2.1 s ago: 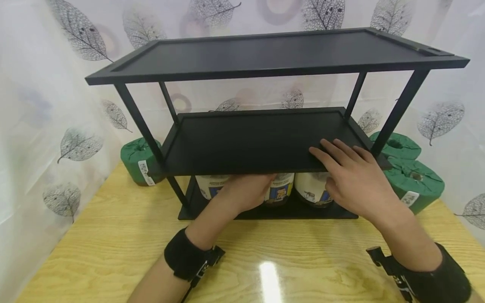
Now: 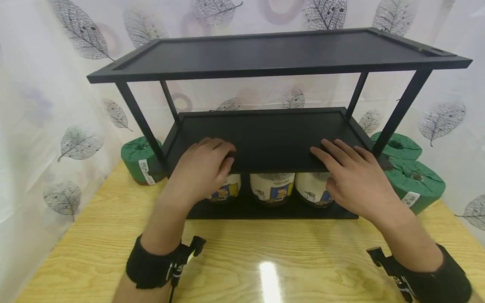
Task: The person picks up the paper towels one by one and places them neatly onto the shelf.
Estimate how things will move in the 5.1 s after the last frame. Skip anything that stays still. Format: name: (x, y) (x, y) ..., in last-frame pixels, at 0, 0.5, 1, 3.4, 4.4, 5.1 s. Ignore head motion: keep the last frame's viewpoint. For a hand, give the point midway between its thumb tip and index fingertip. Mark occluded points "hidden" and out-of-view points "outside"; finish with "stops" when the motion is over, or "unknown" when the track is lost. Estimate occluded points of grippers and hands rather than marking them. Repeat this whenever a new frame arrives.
green wrapped paper roll: (416, 185) (416, 185) (416, 185) (416, 185) (398, 188) (396, 191)
left hand: (233, 156) (216, 148) (217, 145) unknown
right hand: (322, 163) (322, 163) (323, 163) (403, 157) (393, 170) (388, 175)

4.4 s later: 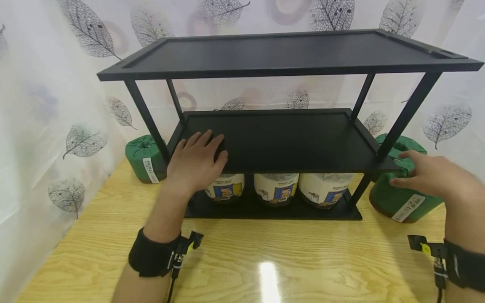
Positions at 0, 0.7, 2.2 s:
green wrapped paper roll: (406, 191) (404, 193) (417, 152)
right hand: (398, 171) (393, 177) (419, 138)

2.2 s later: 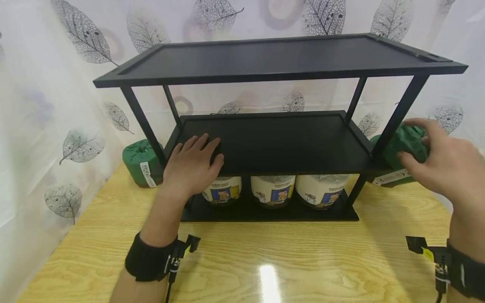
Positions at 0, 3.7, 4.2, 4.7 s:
green wrapped paper roll: (403, 152) (375, 144) (362, 145) (358, 138)
right hand: (410, 138) (387, 143) (373, 144) (380, 137)

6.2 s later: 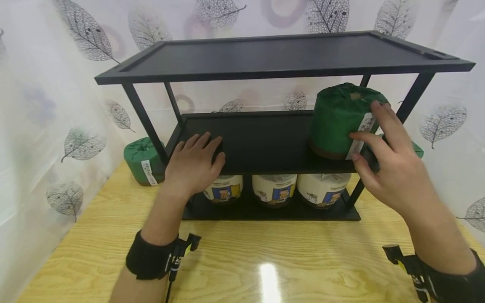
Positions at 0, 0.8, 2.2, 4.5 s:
right hand: (357, 141) (372, 118) (361, 113) (352, 107)

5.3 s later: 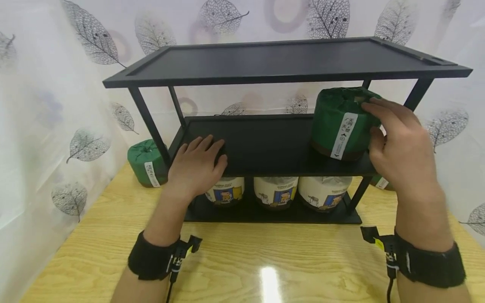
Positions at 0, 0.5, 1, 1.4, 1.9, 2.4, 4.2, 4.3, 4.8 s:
right hand: (373, 113) (372, 112) (370, 113) (366, 115) (361, 115) (376, 113) (370, 111) stops

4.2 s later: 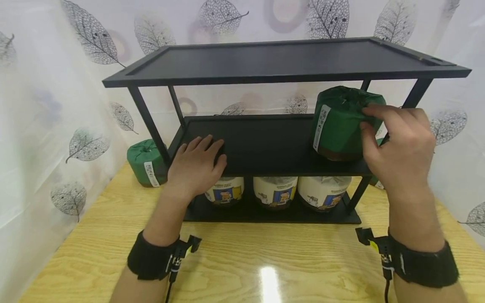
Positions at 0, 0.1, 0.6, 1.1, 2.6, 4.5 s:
right hand: (369, 111) (368, 112) (368, 112) (363, 114) (381, 111) (391, 113)

